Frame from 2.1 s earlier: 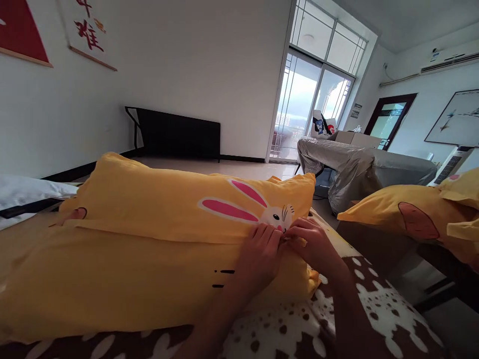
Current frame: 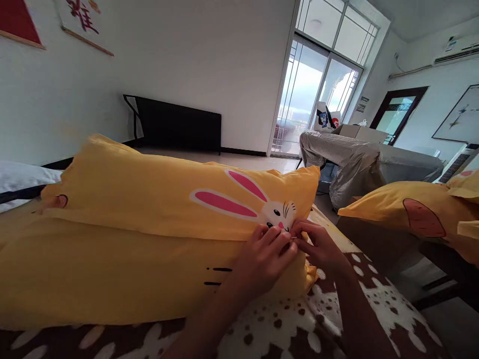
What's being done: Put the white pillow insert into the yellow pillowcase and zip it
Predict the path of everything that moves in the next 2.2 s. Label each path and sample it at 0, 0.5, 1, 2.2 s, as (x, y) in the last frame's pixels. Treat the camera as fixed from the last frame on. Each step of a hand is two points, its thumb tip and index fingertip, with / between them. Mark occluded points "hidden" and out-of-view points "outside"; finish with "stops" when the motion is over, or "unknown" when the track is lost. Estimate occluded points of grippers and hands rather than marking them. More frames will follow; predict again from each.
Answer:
left hand: (287, 250)/(292, 247) (273, 241)/(282, 244) (268, 240)/(275, 246) (256, 253)/(265, 249)
right hand: (291, 241)/(292, 244) (296, 238)/(297, 243) (298, 236)/(294, 231) (268, 253)/(272, 268)

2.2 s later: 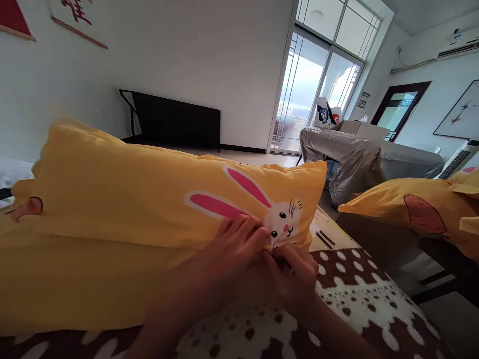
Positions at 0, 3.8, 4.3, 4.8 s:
pillow in yellow rabbit pillowcase: (153, 237) (159, 299) (161, 286) (149, 319)
right hand: (269, 253)/(273, 268) (297, 251)/(292, 249) (303, 274)/(298, 274) (290, 231)/(288, 221)

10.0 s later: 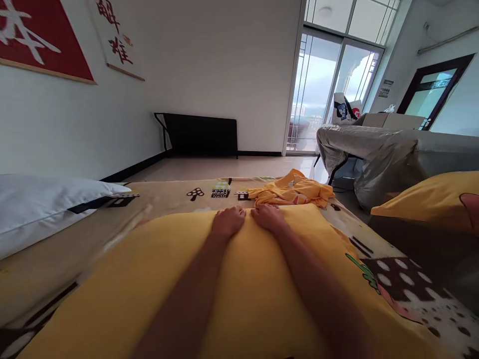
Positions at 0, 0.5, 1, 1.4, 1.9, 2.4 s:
pillow in yellow rabbit pillowcase: (245, 284) (240, 278) (235, 270) (242, 260) (236, 275) (231, 296)
right hand: (255, 209)/(257, 213) (294, 208)/(292, 211) (306, 208)/(303, 210) (271, 234)/(266, 211) (274, 228)/(273, 213) (334, 247)/(329, 234)

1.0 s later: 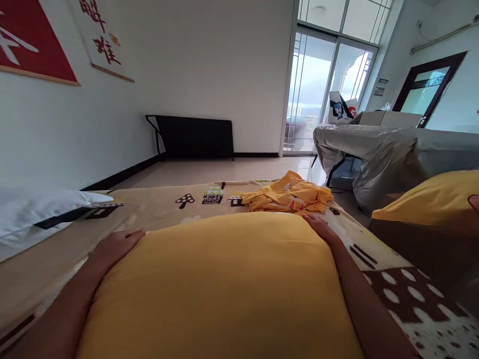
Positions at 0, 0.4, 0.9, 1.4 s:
pillow in yellow rabbit pillowcase: (225, 289) (226, 288) (222, 301) (216, 328)
left hand: (151, 226)/(142, 236) (201, 256)/(212, 231) (203, 270)/(213, 241) (44, 350)/(80, 300)
right hand: (303, 214)/(300, 216) (260, 255)/(256, 224) (267, 242)/(266, 223) (335, 260)/(328, 244)

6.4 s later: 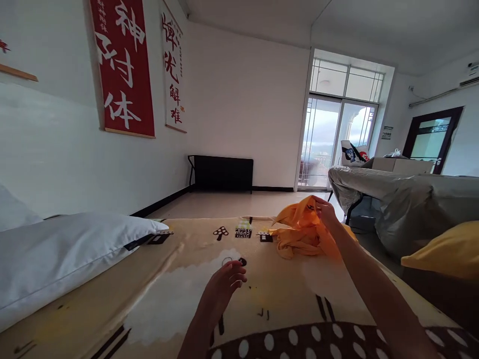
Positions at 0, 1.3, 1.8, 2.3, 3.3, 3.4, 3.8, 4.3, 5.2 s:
empty yellow rabbit pillowcase: (305, 227) (265, 289) (266, 287) (264, 297) (288, 316) (289, 317) (309, 323) (307, 323) outside
left hand: (235, 266)/(240, 267) (211, 264)/(208, 258) (250, 308)/(256, 288) (248, 292)/(254, 284) outside outside (267, 315)/(267, 292) (260, 284)/(253, 297) (239, 290)/(236, 279)
right hand: (312, 199)/(310, 197) (305, 294)/(295, 279) (311, 284)/(304, 284) (309, 326)/(312, 336) (343, 258)/(336, 244) (345, 258)/(338, 243) (383, 271)/(380, 268) (383, 260)/(385, 237) (377, 256)/(364, 245)

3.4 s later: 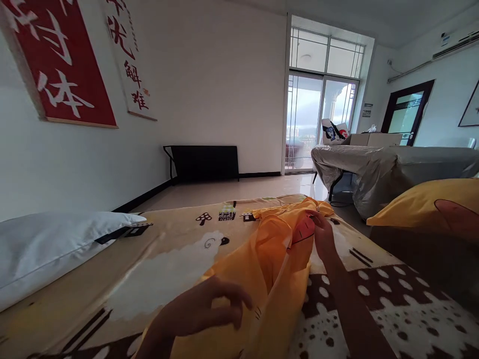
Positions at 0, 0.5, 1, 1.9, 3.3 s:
empty yellow rabbit pillowcase: (258, 279) (272, 279) (268, 279) (250, 305) (403, 231)
left hand: (243, 311)/(251, 315) (239, 281)/(242, 263) (228, 256)/(223, 268) (200, 261)/(201, 253) (252, 313)/(255, 314)
right hand: (309, 224)/(304, 212) (329, 226)/(329, 224) (333, 219)/(339, 200) (325, 214)/(316, 207) outside

